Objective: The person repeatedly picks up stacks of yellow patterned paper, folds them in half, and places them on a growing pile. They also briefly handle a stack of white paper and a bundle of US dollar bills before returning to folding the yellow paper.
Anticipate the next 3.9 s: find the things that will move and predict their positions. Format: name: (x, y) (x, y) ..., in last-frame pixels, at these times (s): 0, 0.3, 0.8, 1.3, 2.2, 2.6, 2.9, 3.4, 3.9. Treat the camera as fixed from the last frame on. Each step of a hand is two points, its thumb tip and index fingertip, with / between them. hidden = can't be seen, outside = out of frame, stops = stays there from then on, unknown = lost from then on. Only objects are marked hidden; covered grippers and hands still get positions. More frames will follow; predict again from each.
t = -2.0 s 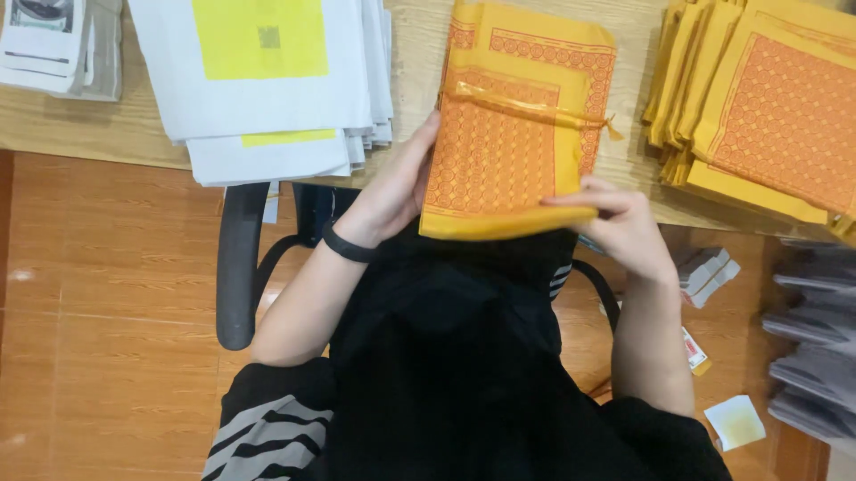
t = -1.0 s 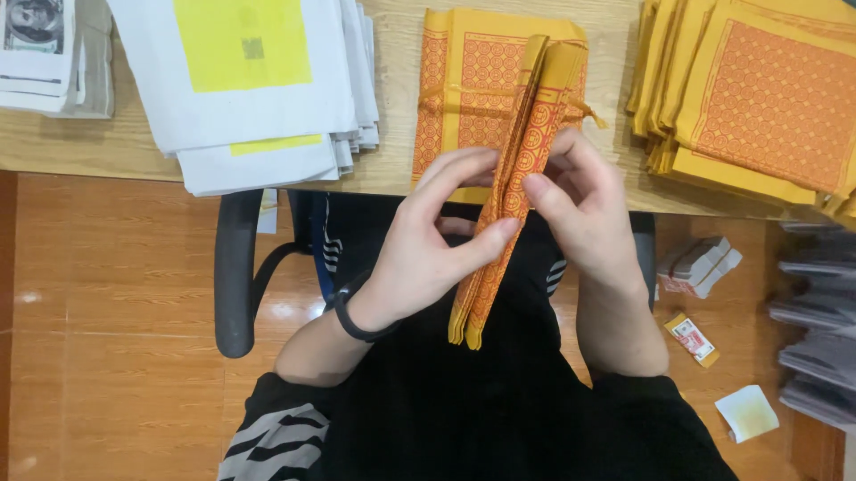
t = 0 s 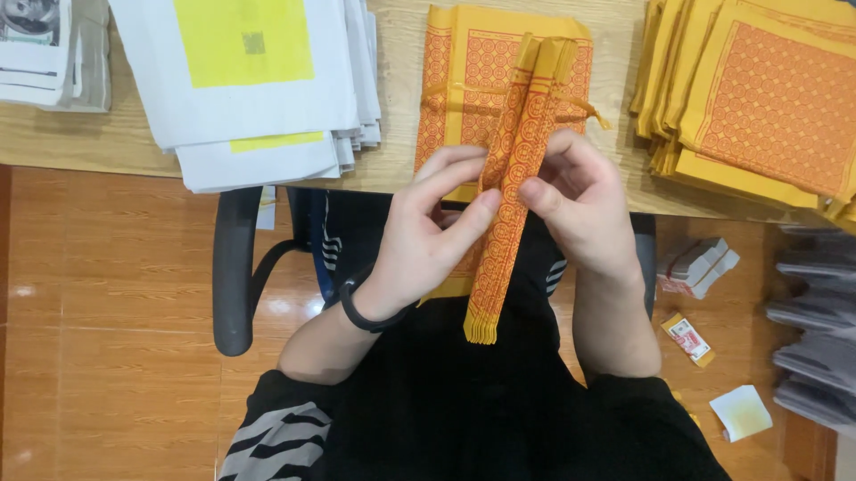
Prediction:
yellow patterned paper stack: (512, 190) (510, 184) (508, 183) (509, 184) (505, 184) (500, 181) (498, 178) (501, 171) (455, 130)
left hand: (498, 199)/(501, 169) (507, 210)/(507, 166) (506, 210)/(510, 166) (506, 213)/(509, 169) (504, 214)/(506, 166) (493, 210)/(495, 162) (501, 212)/(496, 159) (489, 189)/(487, 141) (398, 137)/(377, 80)
right hand: (523, 186)/(530, 162) (518, 184)/(529, 163) (518, 186)/(529, 166) (520, 188)/(528, 162) (515, 189)/(527, 166) (509, 182)/(523, 165) (509, 177)/(524, 160) (494, 181)/(516, 173) outside

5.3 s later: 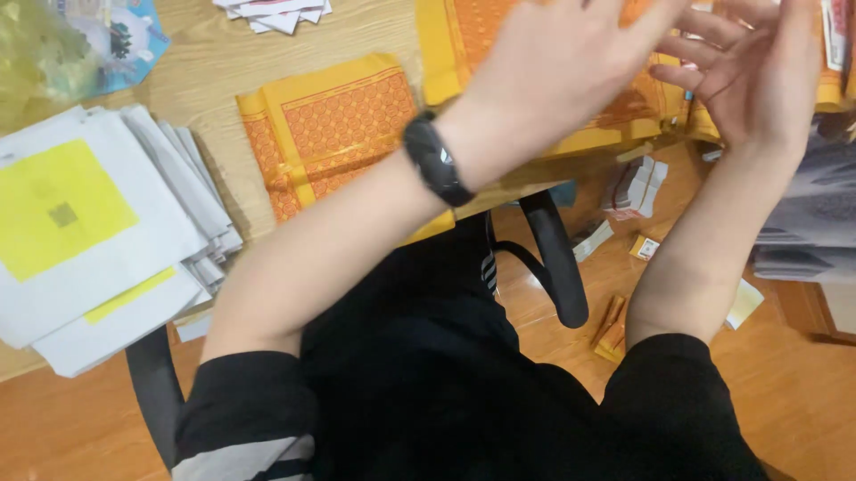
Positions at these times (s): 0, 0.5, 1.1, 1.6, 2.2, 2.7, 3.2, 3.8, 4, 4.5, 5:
yellow patterned paper stack: hidden (609, 51) (530, 81) stops
yellow patterned paper stack: (348, 134) (348, 134) (348, 134) (354, 155) (367, 239) (397, 213) (339, 211) stops
right hand: outside (707, 27)/(704, 13) (432, 240)/(413, 200) (395, 261)/(372, 209) (417, 300)/(413, 288) (433, 202)/(431, 196) (337, 236)/(348, 178) (342, 221)/(346, 175) (337, 227)/(344, 176) (341, 215)/(346, 176) (356, 198)/(355, 172)

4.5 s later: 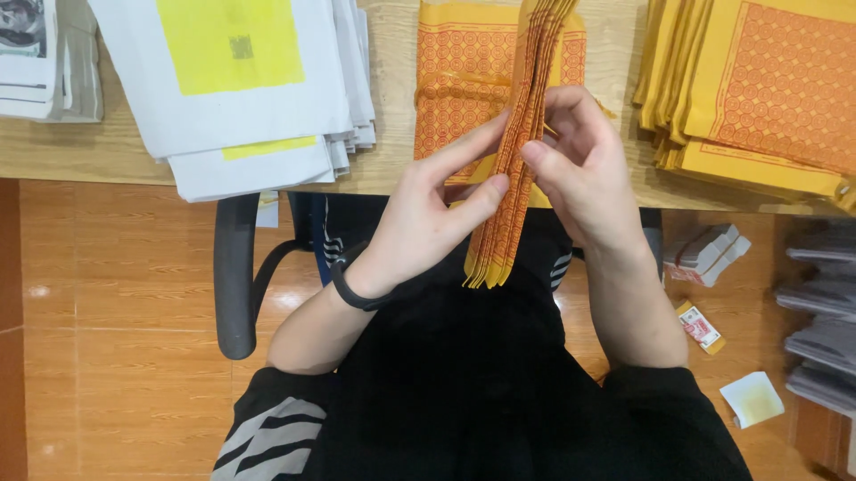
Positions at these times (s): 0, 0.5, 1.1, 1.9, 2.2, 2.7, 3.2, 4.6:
yellow patterned paper stack: (519, 140) (521, 140) (536, 145) (470, 125) (758, 8) (790, 83) (818, 82) (818, 82)
yellow patterned paper stack: (471, 87) (471, 87) (471, 87) (471, 87) (471, 87) (471, 87) (471, 87) (562, 117)
thin sheaf of yellow patterned paper: hidden hidden hidden (808, 93) (802, 176) stops
left hand: (505, 183)/(508, 115) (507, 183)/(507, 113) (507, 176)/(520, 115) (427, 122)/(423, 63) (688, 36)/outside (799, 149)/outside (629, 196)/(671, 173) (484, 173)/(450, 86)
right hand: (525, 147)/(540, 112) (538, 138)/(547, 112) (526, 161)/(553, 137) outside outside outside outside (625, 107)/(646, 86)

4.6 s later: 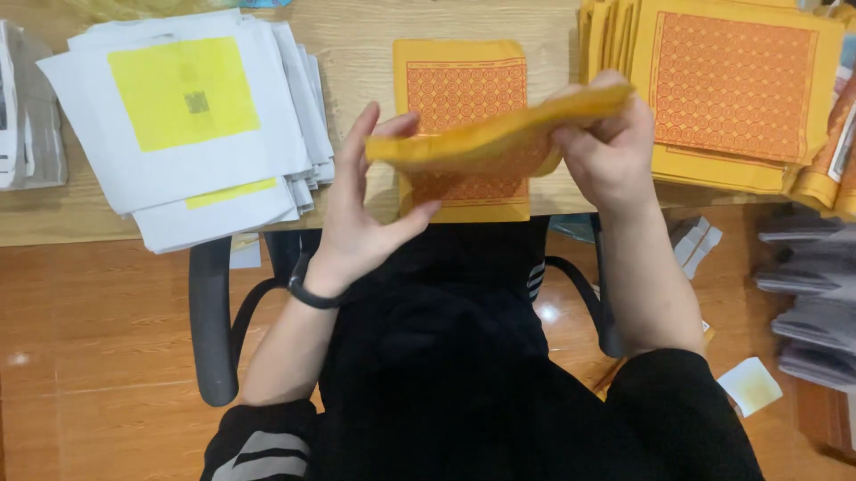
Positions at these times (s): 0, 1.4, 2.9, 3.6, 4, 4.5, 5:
yellow patterned paper stack: (502, 136) (483, 155) (472, 160) (486, 152) (414, 154) (439, 167) (757, 80)
thin sheaf of yellow patterned paper: hidden hidden hidden hidden (768, 102) (736, 89) (728, 129)
left hand: (433, 196)/(387, 122) (492, 185)/(471, 92) (486, 192)/(462, 97) (478, 166)/(476, 114) (380, 149)/(363, 105) (406, 155)/(398, 99) (780, 155)/(836, 149)
right hand: (553, 123)/(568, 103) (510, 149)/(501, 132) (505, 155)/(497, 139) (513, 147)/(505, 139) outside (832, 65)/(812, 54) outside

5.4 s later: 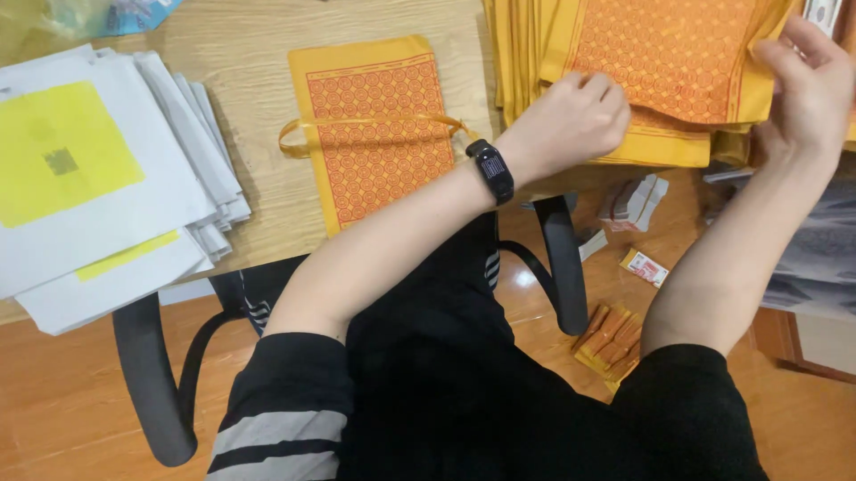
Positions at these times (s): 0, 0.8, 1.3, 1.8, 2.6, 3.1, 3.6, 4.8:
yellow patterned paper stack: (662, 47) (652, 53) (596, 86) stops
yellow patterned paper stack: (377, 134) (377, 134) (377, 134) (366, 174) (356, 133) (356, 133) (356, 133) (362, 144)
yellow ribbon loop: (374, 131) (374, 131) (374, 131) (394, 140) (481, 300) hidden hidden hidden
left hand: (612, 101)/(608, 107) (611, 117)/(611, 115) (416, 210)/(425, 189) (355, 241)/(362, 220) (407, 232)/(396, 196) (164, 259)/(184, 235) unknown
right hand: (752, 50)/(759, 13) (744, 38)/(747, 14) (507, 184)/(492, 176) (469, 110)/(460, 121) (536, 256)/(559, 271) (457, 217)/(436, 207) (441, 138)/(437, 124) (382, 204)/(396, 139)

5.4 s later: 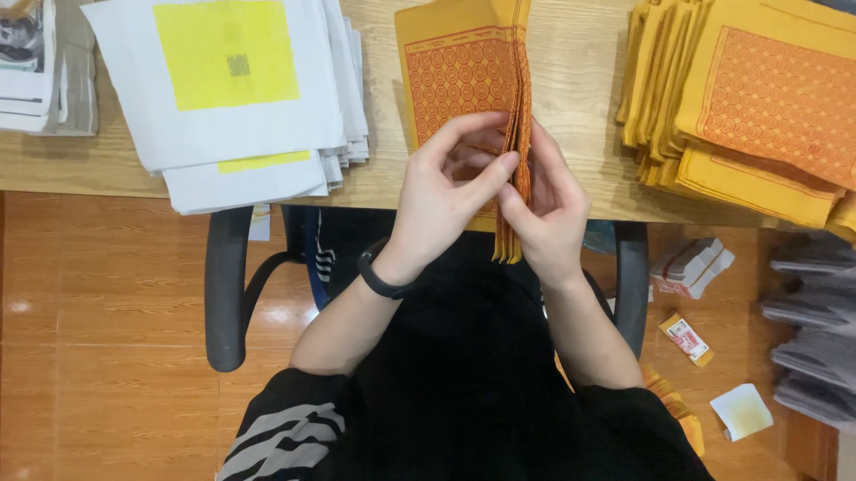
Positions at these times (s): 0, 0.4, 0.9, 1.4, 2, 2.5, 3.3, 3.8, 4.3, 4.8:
yellow patterned paper stack: (495, 120) (494, 119) (498, 120) (499, 120) (504, 118) (415, 121) outside (805, 103) stops
thin sheaf of yellow patterned paper: hidden hidden hidden hidden hidden (819, 114) (780, 159) (756, 186) stops
left hand: (520, 157)/(506, 111) (519, 159)/(501, 112) (520, 158)/(506, 114) (521, 158)/(505, 114) (513, 161)/(511, 128) (419, 142)/(423, 136) outside (749, 318)/(782, 304) (511, 478)/(490, 473) outside/(525, 476)
right hand: (492, 181)/(529, 120) (494, 180)/(530, 119) (495, 180)/(533, 120) (494, 178)/(532, 120) (541, 170)/(546, 121) outside outside outside outside/(835, 174) (817, 261)/(820, 196)

